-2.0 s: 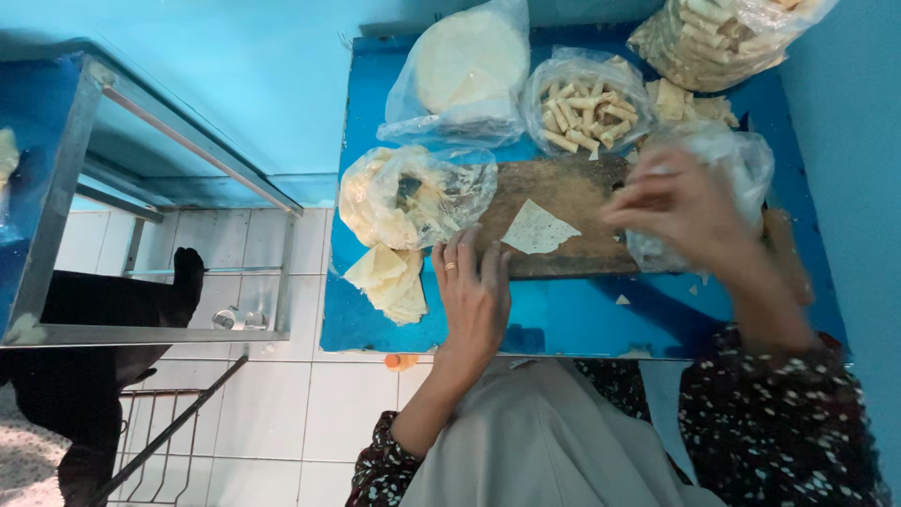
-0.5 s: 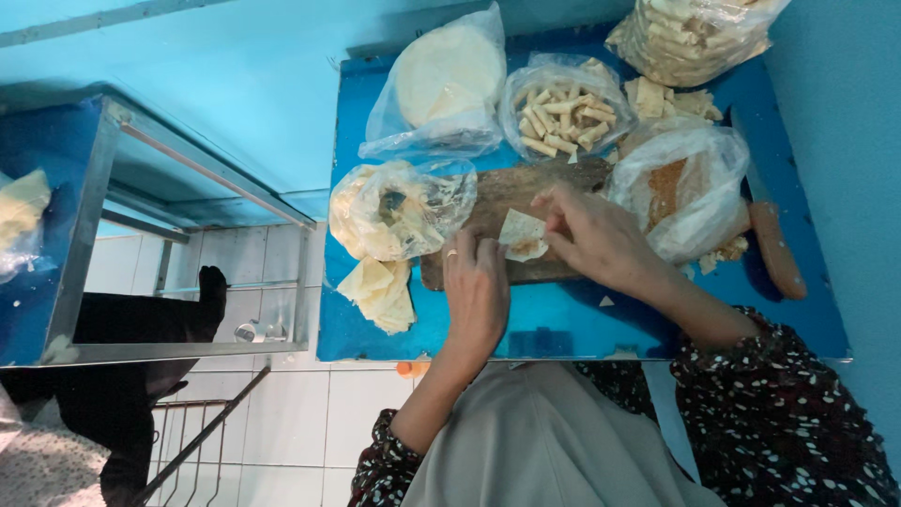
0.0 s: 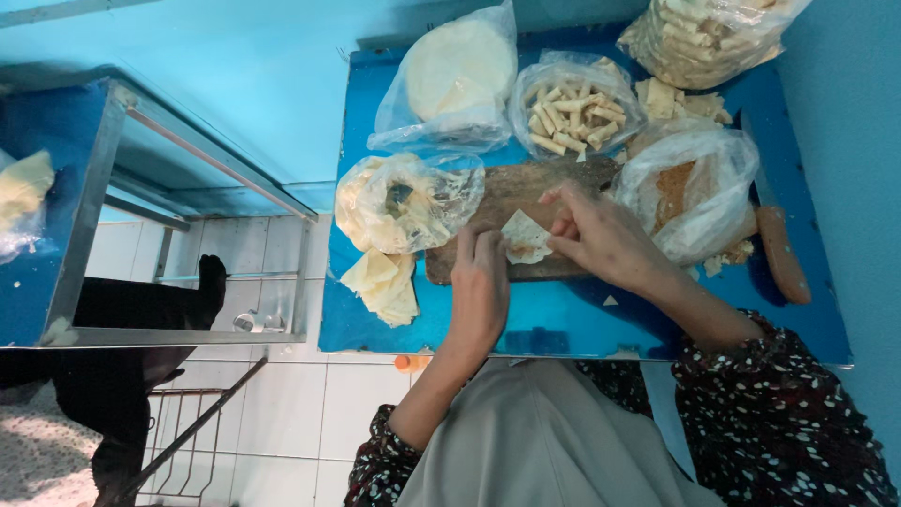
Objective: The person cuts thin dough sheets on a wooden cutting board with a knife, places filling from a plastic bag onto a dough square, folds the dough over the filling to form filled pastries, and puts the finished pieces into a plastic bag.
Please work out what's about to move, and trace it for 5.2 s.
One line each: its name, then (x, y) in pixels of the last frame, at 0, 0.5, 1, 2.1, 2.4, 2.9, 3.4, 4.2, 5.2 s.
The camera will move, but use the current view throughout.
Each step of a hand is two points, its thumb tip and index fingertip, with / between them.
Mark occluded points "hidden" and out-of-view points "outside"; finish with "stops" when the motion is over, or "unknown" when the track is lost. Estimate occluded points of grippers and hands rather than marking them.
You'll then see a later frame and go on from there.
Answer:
thin dough wrapper: (525, 238) (527, 238) (524, 237) (519, 229) (521, 226) (521, 222) (521, 218) (515, 204) hidden
left hand: (503, 246)/(503, 237) (512, 255)/(517, 232) (511, 261)/(514, 245) (513, 254)/(511, 243) (512, 244)/(510, 237) (511, 244)/(511, 231) (512, 236)/(510, 221) (393, 273)/(356, 243) (365, 310)/(342, 289)
right hand: (550, 242)/(550, 201) (549, 240)/(547, 200) (542, 242)/(538, 210) (533, 250)/(532, 220) (532, 237)/(533, 217) (533, 237)/(533, 218) (530, 229)/(533, 217) (525, 184)/(513, 163) (583, 93)/(592, 67)

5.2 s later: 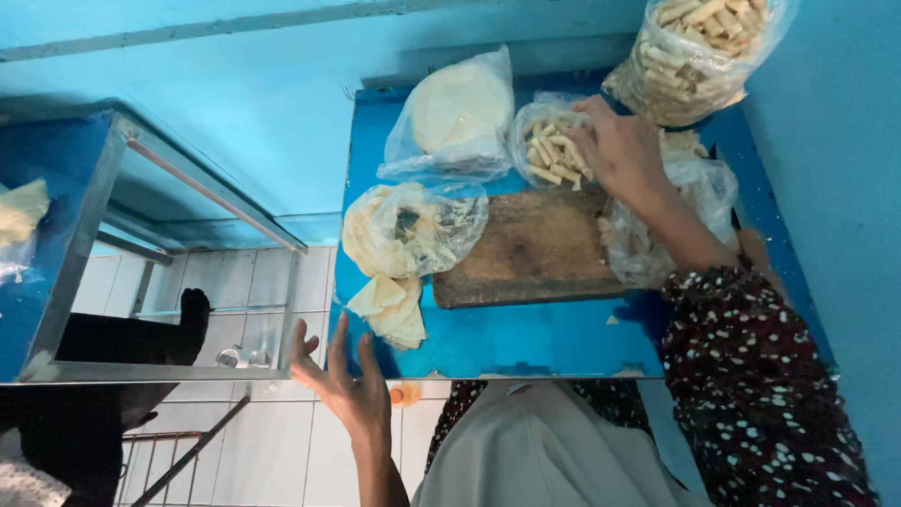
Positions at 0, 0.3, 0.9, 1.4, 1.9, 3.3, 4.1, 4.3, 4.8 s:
thin dough wrapper: hidden hidden (385, 299) (385, 292) (478, 264) (531, 280) (490, 284) (485, 277) (482, 272)
left hand: (367, 337)/(345, 317) (356, 341)/(340, 326) (390, 317)/(366, 299) (371, 311)/(386, 300) (471, 296)/(464, 268) (468, 307)/(459, 285) (470, 285)/(483, 281) (456, 284)/(480, 274) (479, 298)/(467, 268)
right hand: (572, 131)/(578, 108) (612, 116)/(617, 78) (600, 201)/(593, 172) (525, 251)/(515, 230) (475, 283)/(471, 241) (522, 264)/(510, 254) (514, 276)/(504, 263) (515, 300)/(499, 288) (501, 276)/(485, 250)

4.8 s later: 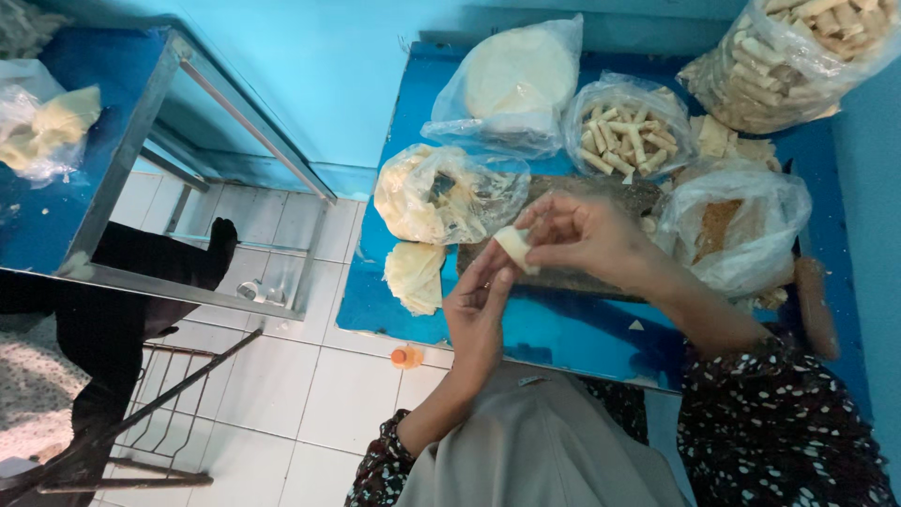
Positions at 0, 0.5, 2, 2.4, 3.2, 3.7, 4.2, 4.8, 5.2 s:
thin dough wrapper: (515, 249) (519, 248) (479, 258) (509, 251) (510, 242) (501, 240) (512, 239) (544, 249) (568, 227)
torn dough piece: hidden hidden (647, 153) (760, 114) (715, 129) stops
left hand: (508, 275)/(499, 242) (505, 267)/(512, 245) (473, 270)/(472, 257) (502, 261)/(501, 245) (499, 246)/(504, 229) (489, 246)/(494, 225) (512, 253)/(506, 226) (525, 254)/(516, 221) (529, 246)/(537, 215)
right hand: (534, 257)/(522, 227) (529, 254)/(526, 223) (676, 163)/(674, 140) (795, 106)/(773, 92) (565, 260)/(569, 249) (585, 257)/(576, 240) (655, 166)/(659, 110) (570, 258)/(548, 201) (582, 246)/(573, 199)

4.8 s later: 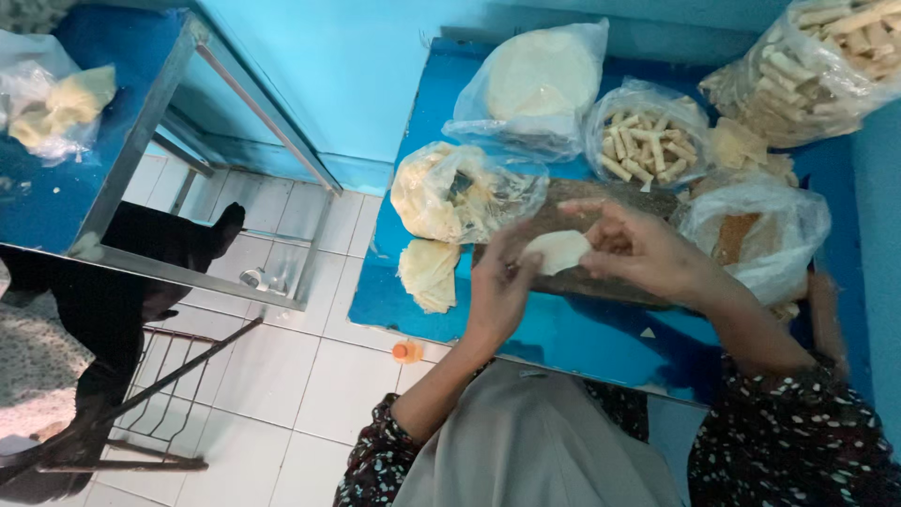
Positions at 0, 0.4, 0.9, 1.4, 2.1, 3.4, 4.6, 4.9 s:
thin dough wrapper: (556, 252) (586, 232) (574, 230) (563, 227) stops
bunch of cut dough sheets: (428, 272) (428, 272) (428, 272) (436, 263) (391, 225) (539, 256) (485, 261) (496, 261)
left hand: (537, 256)/(530, 222) (541, 249)/(550, 218) (552, 263)/(547, 229) (441, 264)/(430, 253) (385, 245)/(387, 242) (520, 259)/(524, 254) (460, 266)/(476, 263) (469, 268)/(484, 270)
right hand: (583, 263)/(564, 204) (595, 251)/(588, 204) (598, 230)/(591, 206) (574, 243)/(570, 229) (580, 234)/(579, 218) (570, 254)/(561, 233) (580, 268)/(559, 242) (581, 261)/(564, 229)

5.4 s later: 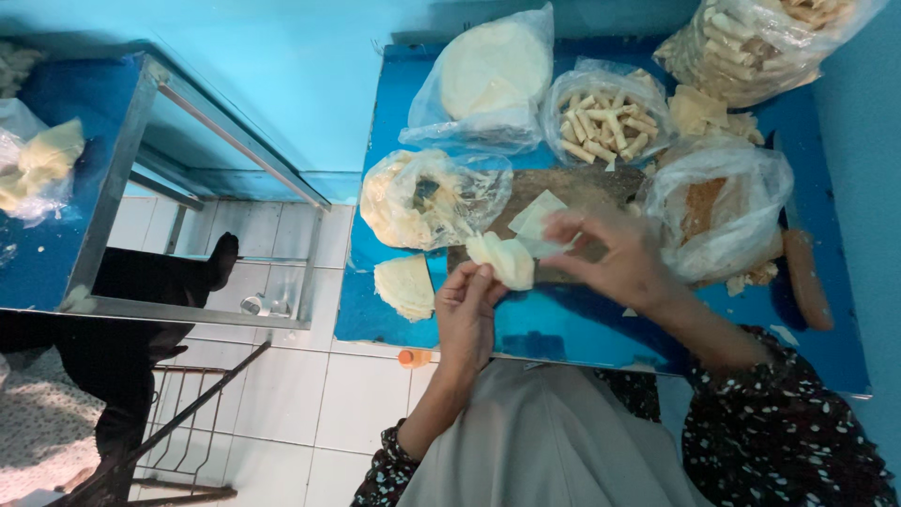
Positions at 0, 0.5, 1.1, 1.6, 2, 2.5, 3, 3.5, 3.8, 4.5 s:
bunch of cut dough sheets: (501, 259) (520, 266) (394, 280) (409, 284) stops
thin dough wrapper: hidden (544, 271) (574, 216) (541, 242) (562, 239) stops
left hand: (483, 270)/(492, 264) (514, 277)/(515, 272) (395, 284)/(364, 256) (416, 278)/(391, 256) (569, 281)/(545, 239) (571, 292)/(557, 251) (577, 286)/(552, 239) (542, 270)/(531, 232) (536, 266)/(541, 227) (558, 267)/(542, 230)
right hand: (545, 266)/(545, 221) (547, 265)/(542, 230) (585, 220)/(596, 173) (551, 275)/(530, 251) (578, 210)/(560, 177) (458, 192)/(455, 175) (441, 192)/(439, 187) (624, 201)/(566, 201) (580, 232)/(549, 218) (619, 196)/(586, 171)

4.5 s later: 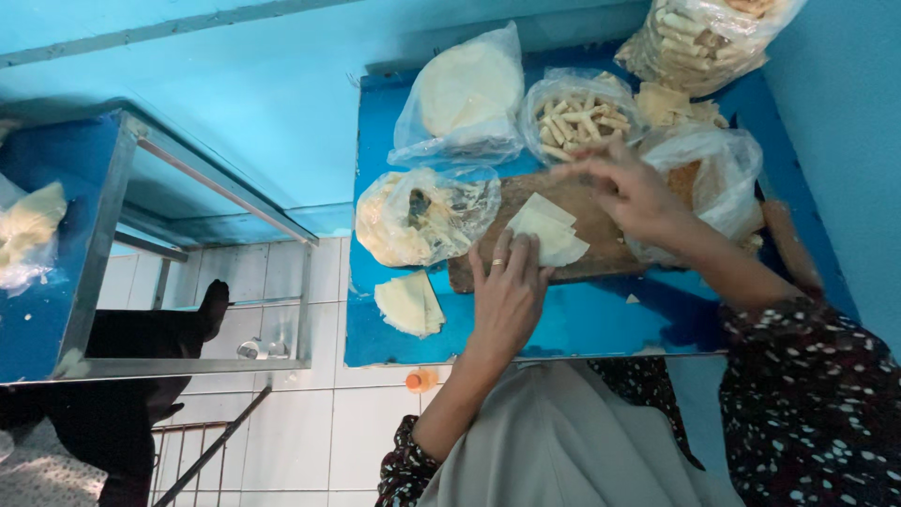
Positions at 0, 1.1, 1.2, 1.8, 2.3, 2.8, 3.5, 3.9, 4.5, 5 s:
left hand: (550, 269)/(530, 235) (549, 275)/(540, 253) (550, 276)/(542, 254) (546, 271)/(537, 254) (542, 271)/(537, 251) (515, 266)/(503, 261) (522, 264)/(511, 260) stops
right hand: (598, 194)/(563, 175) (510, 179)/(463, 172) (511, 177)/(466, 172) (540, 181)/(541, 169) (697, 189)/(686, 155) (670, 206)/(665, 154) (573, 246)/(577, 214) (576, 266)/(553, 236) (722, 155)/(750, 87) (728, 154)/(756, 99)

